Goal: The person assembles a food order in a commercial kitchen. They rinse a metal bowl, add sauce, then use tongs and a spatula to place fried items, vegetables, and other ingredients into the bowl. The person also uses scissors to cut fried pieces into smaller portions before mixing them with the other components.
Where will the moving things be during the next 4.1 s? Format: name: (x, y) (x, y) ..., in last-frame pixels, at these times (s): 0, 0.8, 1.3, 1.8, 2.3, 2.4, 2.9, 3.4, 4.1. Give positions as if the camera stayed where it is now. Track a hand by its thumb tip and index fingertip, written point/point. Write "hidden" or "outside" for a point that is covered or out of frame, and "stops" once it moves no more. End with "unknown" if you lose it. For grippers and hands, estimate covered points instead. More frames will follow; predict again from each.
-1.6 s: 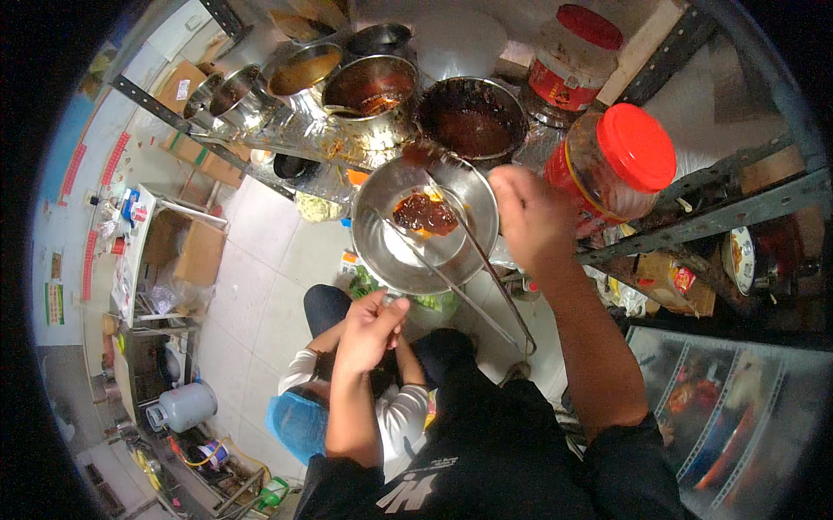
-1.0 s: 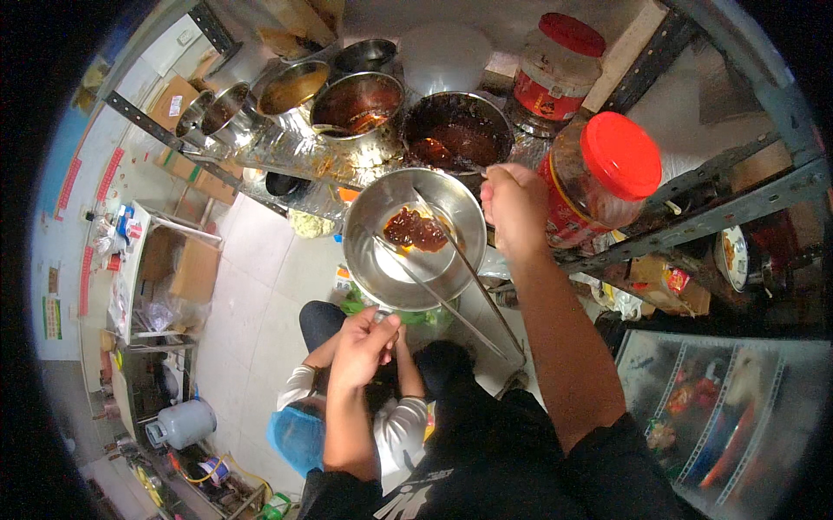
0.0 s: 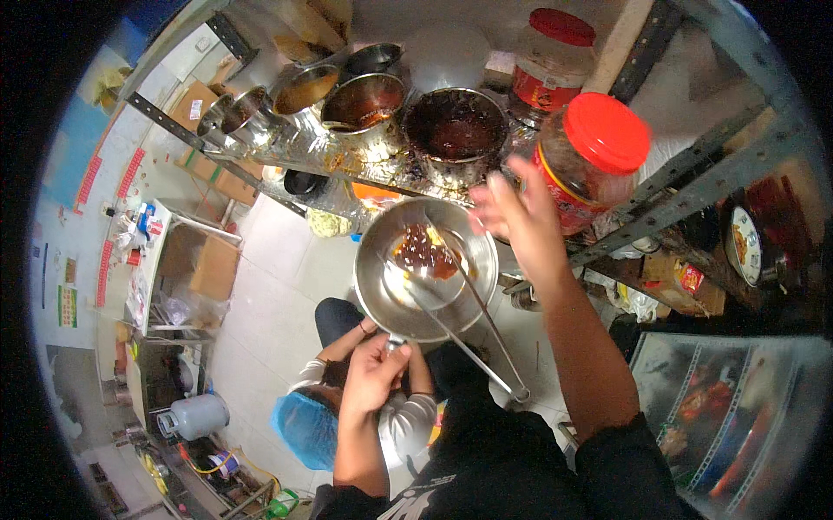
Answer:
steel saucepan with wooden handle: (424, 269) (609, 498) outside outside outside outside outside outside hidden
steel mixing tongs: (466, 318) (466, 318) outside outside outside outside outside outside hidden
left hand: (408, 346)/(408, 353) (554, 502)/(543, 502) outside outside outside outside outside outside outside
right hand: (502, 186)/(497, 180) outside outside outside outside outside outside outside outside

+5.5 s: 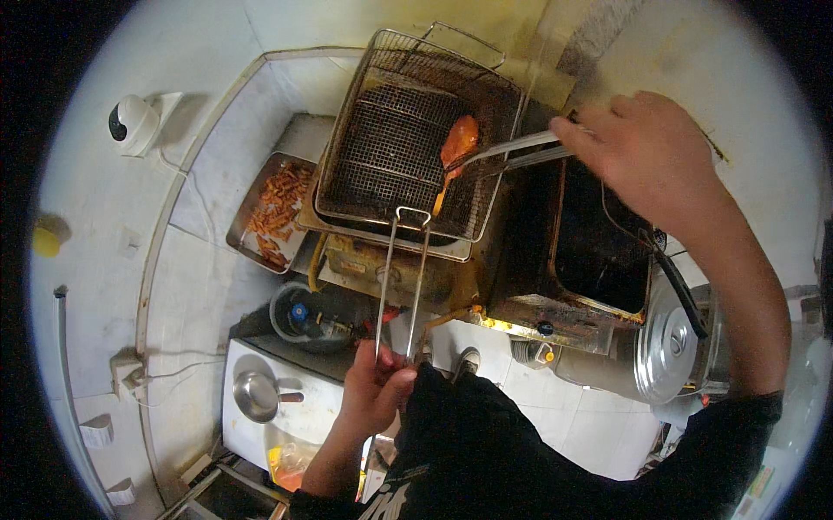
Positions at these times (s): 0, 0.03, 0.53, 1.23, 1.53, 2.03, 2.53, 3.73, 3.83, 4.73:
slotted steel frying tongs: (521, 151) (514, 154) (485, 167) (564, 76) (576, 63) (560, 63) (440, 124) (696, 204) (700, 214) (694, 204)
wire fryer basket: (419, 140) (419, 141) (417, 141) (413, 139) (413, 136) (412, 140) (397, 159) stops
orange chicken skewer: (458, 146) (458, 146) (457, 148) (452, 102) (441, 96) (439, 96) (400, 138) (417, 193) stops
left hand: (408, 371)/(387, 364) (409, 372)/(387, 364) (411, 377)/(386, 366) (414, 375)/(388, 362) (416, 379)/(385, 367) (411, 379)/(386, 363) (362, 318)/(357, 314) (361, 317)/(372, 334) (367, 318)/(373, 331) (363, 338)/(368, 341)
right hand: (608, 152)/(580, 120) (592, 153)/(561, 123) (555, 158)/(527, 136) (630, 127)/(622, 104) (649, 127)/(633, 105) (636, 124)/(627, 103) (519, 117)/(487, 96) (713, 254)/(720, 233) (714, 266)/(721, 246) (715, 261)/(721, 245)

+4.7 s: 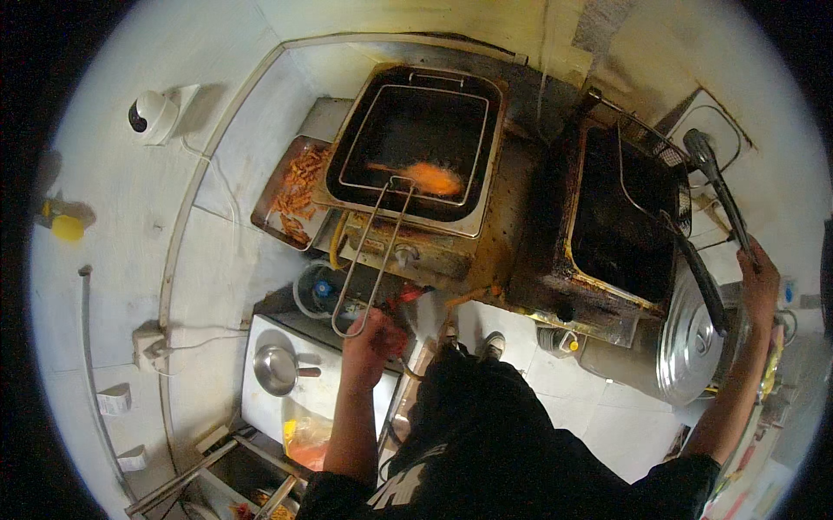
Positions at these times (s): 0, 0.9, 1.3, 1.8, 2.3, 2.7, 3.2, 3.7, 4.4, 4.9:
slotted steel frying tongs: (720, 188) (435, 153) (436, 153) (475, 154) (439, 153) (478, 174) (491, 175) (492, 182) (489, 187) (455, 156)
orange chicken skewer: (429, 178) (429, 178) (402, 177) (401, 150) (404, 129) (394, 116) stops
left hand: (375, 313)/(380, 317) (360, 284)/(397, 264) (357, 285)/(397, 267) (369, 291)/(398, 266) (366, 287)/(396, 267) (363, 288)/(397, 266) (365, 289)/(393, 267) (357, 301)/(381, 280) (345, 288)/(378, 277) (320, 280)/(369, 280)
right hand: (742, 254)/(749, 237) (484, 161)/(489, 146) (485, 168)/(482, 152) (529, 203)/(534, 178) (501, 181)/(488, 155) (545, 216)/(538, 181) (548, 224)/(551, 193) (547, 232)/(551, 200) (541, 235)/(544, 203) (526, 182)/(512, 152)

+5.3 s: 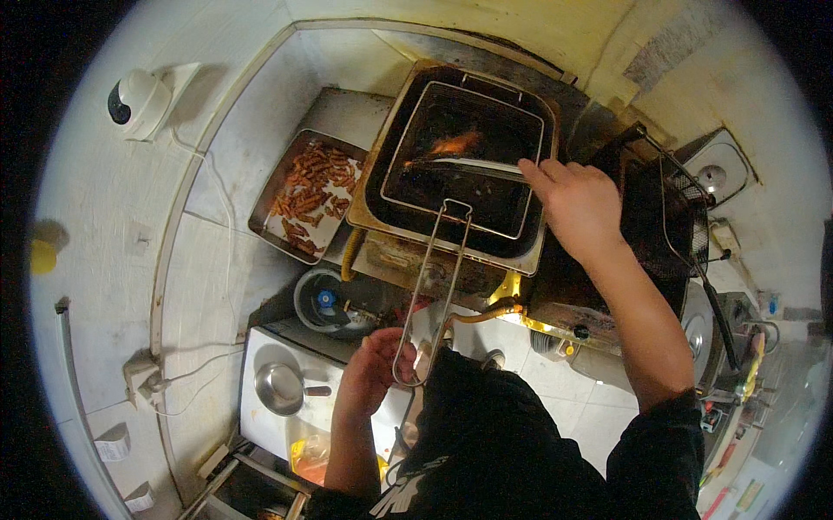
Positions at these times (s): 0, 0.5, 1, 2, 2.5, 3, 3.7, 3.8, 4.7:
slotted steel frying tongs: (479, 166) (562, 145) (591, 145) (526, 180) (530, 181) (569, 154) (575, 161) (572, 165) (575, 190)
orange chicken skewer: (452, 146) (463, 138) (482, 130) (481, 150) (485, 155) (495, 130) (502, 133) (503, 144) (514, 216)
left hand: (362, 337)/(403, 331) (368, 321)/(412, 319) (370, 319)/(414, 316) (376, 316)/(415, 315) (382, 315)/(417, 314) (384, 318)/(416, 315) (386, 321)/(416, 319) (379, 328)/(411, 323) (527, 420)/(524, 399)
right hand: (549, 190)/(530, 164) (613, 214)/(615, 193) (637, 222)/(634, 203) (585, 221)/(583, 194) (586, 223)/(585, 196) (621, 218)/(625, 193) (622, 227)/(627, 203) (622, 227)/(626, 203) (616, 252)/(621, 228)

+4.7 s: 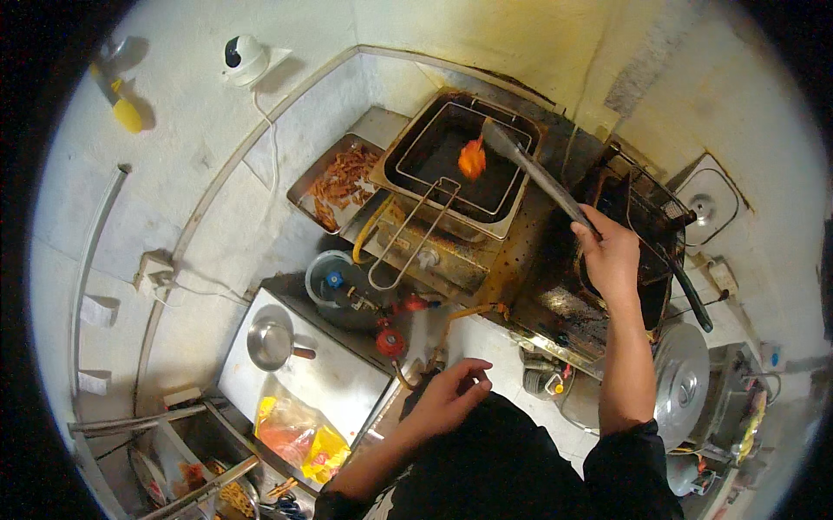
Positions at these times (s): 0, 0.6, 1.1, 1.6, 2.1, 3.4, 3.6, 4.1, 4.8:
slotted steel frying tongs: (539, 174) (566, 158) (547, 181) (541, 172) (560, 142) (567, 141) (553, 176) (569, 159) (223, 467)
orange chicken skewer: (471, 159) (483, 136) (480, 166) (474, 156) (481, 117) (497, 113) (484, 155) (472, 119) (187, 498)
left hand: (487, 386)/(488, 368) (492, 378)/(494, 362) (496, 377)/(497, 361) (492, 378)/(492, 363) (490, 378)/(490, 363) (482, 423)/(479, 407) (471, 440)/(468, 426) (449, 470)/(447, 456) outside
right hand: (575, 226)/(582, 209) (601, 220)/(607, 201) (588, 226)/(595, 208) (581, 224)/(589, 204) (600, 210)/(610, 190) (604, 201)/(610, 181) (581, 213)/(587, 192) (592, 209)/(601, 192) (284, 519)/(272, 507)

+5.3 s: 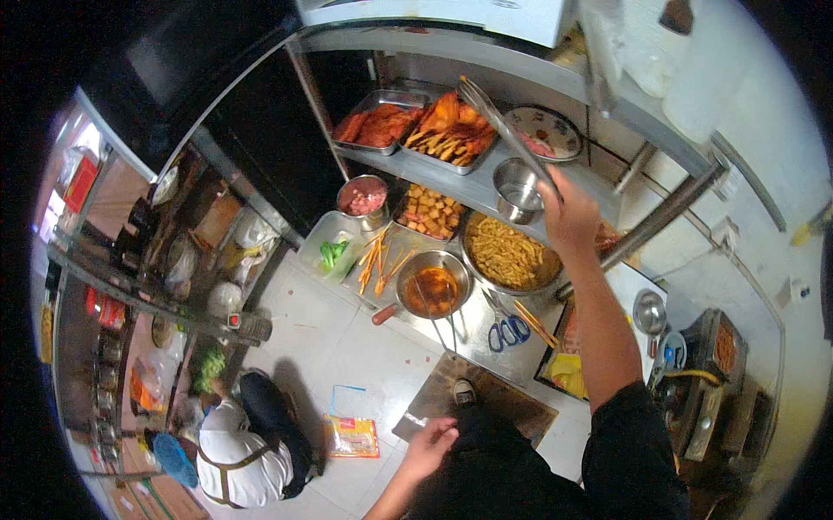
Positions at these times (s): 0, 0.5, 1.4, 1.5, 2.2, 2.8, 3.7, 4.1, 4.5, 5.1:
steel mixing tongs: (448, 325) (448, 325) hidden hidden (464, 306) (463, 291) (456, 295) (448, 311) (451, 314) (457, 306)
slotted steel frying tongs: (508, 134) (452, 118) (390, 127) (387, 126) (385, 134) stops
orange chicken skewer: (445, 112) (430, 106) hidden hidden hidden hidden hidden hidden hidden hidden
bunch of leafy greens: (335, 252) (335, 252) (335, 252) (335, 252) (335, 252) (335, 252) (335, 252) (348, 260) (340, 253) (364, 248)
left hand: (456, 432)/(455, 424) (415, 394)/(414, 388) (343, 328)/(350, 324) (343, 328)/(351, 326) (403, 324)/(395, 333) (418, 334)/(414, 347) (378, 309)/(371, 305) (339, 272)/(332, 256) (326, 256)/(324, 245) (361, 250)/(365, 238)
right hand: (541, 185)/(549, 167) (508, 130)/(493, 113) (370, 164)/(391, 137) (367, 176)/(387, 147) (464, 331)/(473, 336) (466, 313)/(481, 327) (472, 314)/(483, 308) (460, 340)/(478, 320) (460, 349)/(483, 334) (461, 345)/(482, 331)

